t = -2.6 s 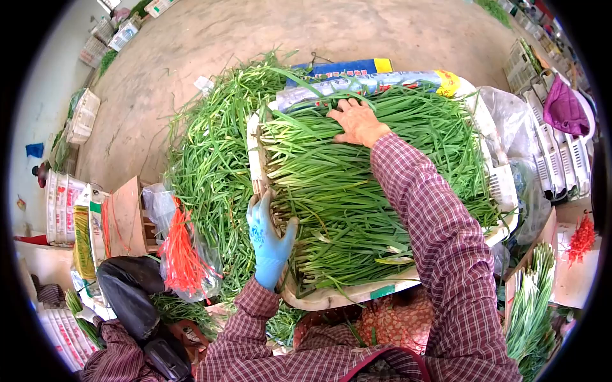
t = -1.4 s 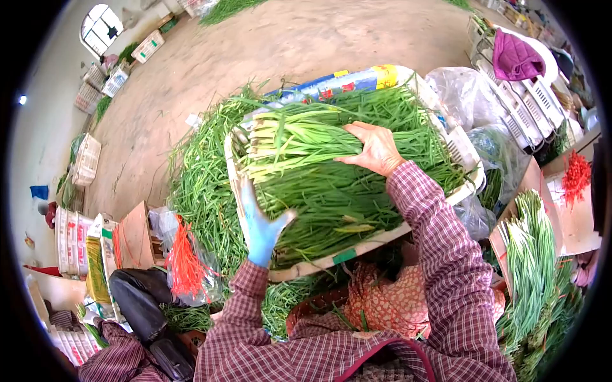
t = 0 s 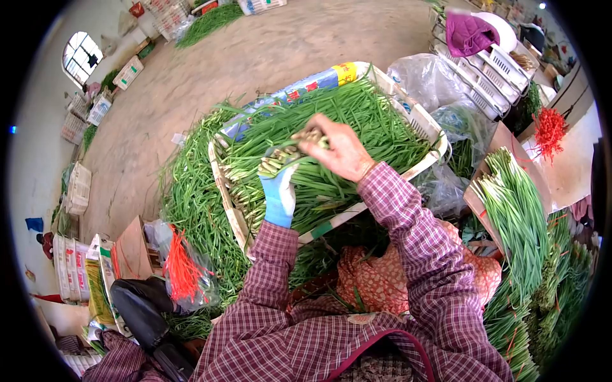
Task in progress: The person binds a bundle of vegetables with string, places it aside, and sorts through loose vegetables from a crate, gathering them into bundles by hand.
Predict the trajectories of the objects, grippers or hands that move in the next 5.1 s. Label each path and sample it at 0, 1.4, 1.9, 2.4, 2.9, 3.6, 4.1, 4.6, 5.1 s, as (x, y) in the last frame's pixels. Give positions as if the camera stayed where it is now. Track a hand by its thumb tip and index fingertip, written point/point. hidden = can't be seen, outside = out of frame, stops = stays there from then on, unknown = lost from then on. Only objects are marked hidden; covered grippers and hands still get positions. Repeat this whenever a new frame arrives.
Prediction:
bunch of long green vegetables with white stems: (298, 164) (415, 166) (372, 154) (374, 159) (354, 158) (348, 181) (343, 195) (337, 198) (333, 206)
left hand: (294, 163)/(280, 147) (402, 194)/(382, 135) (338, 181)/(344, 136) (336, 182)/(347, 138) (352, 193)/(341, 144) (347, 214)/(347, 209) (338, 227)/(344, 226) (332, 231)/(334, 237) (326, 240)/(345, 227)
right hand: (302, 148)/(307, 133) (472, 115)/(465, 93) (511, 138)/(508, 124) (436, 162)/(446, 159) (461, 154)/(460, 152) (410, 172)/(426, 152) (435, 142)/(439, 139) (399, 172)/(415, 138) (424, 156)/(432, 138)

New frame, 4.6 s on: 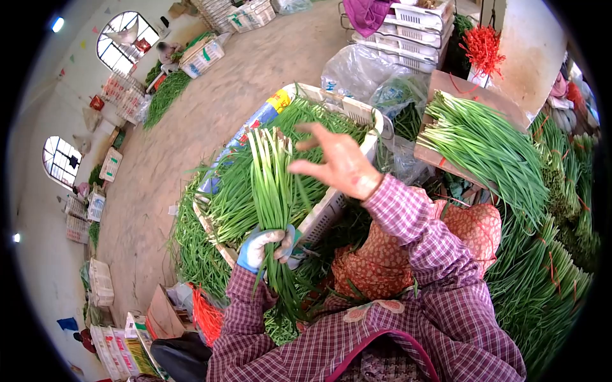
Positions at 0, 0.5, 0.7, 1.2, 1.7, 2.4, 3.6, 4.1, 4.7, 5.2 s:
bunch of long green vegetables with white stems: (274, 206) (274, 214) (279, 212) (272, 212) (269, 210) (270, 212) (265, 208) (293, 220) (319, 238) (325, 230)
left hand: (278, 233)/(286, 238) (275, 241)/(294, 227) (281, 239)/(300, 229) (273, 240)/(291, 246) (272, 235)/(291, 234) (271, 236)/(297, 239) (261, 222)/(281, 217) (295, 243)/(311, 240) (322, 259)/(325, 259) (328, 249)/(327, 258)
right hand: (293, 166)/(303, 133) (328, 141)/(333, 123) (294, 171)/(301, 154) (305, 151)/(299, 145) (288, 195)/(291, 180) (295, 188)/(290, 174) (301, 210)/(308, 207) (313, 180)/(320, 137) (380, 118)/(371, 121) (335, 144)/(327, 154)

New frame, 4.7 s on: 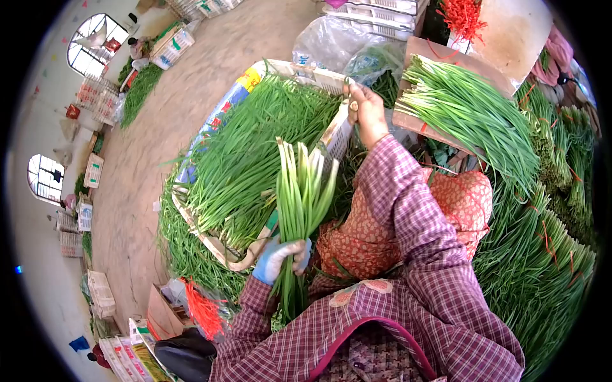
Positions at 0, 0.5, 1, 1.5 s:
bunch of long green vegetables with white stems: (296, 218) (301, 209) (291, 172) (305, 174)
left hand: (302, 240)/(305, 240) (306, 230)/(306, 239) (315, 192)/(285, 169) (237, 181)/(247, 156)
right hand: (351, 85)/(342, 88) (304, 116)/(297, 128) (274, 182)/(284, 153) (296, 167)/(275, 162)

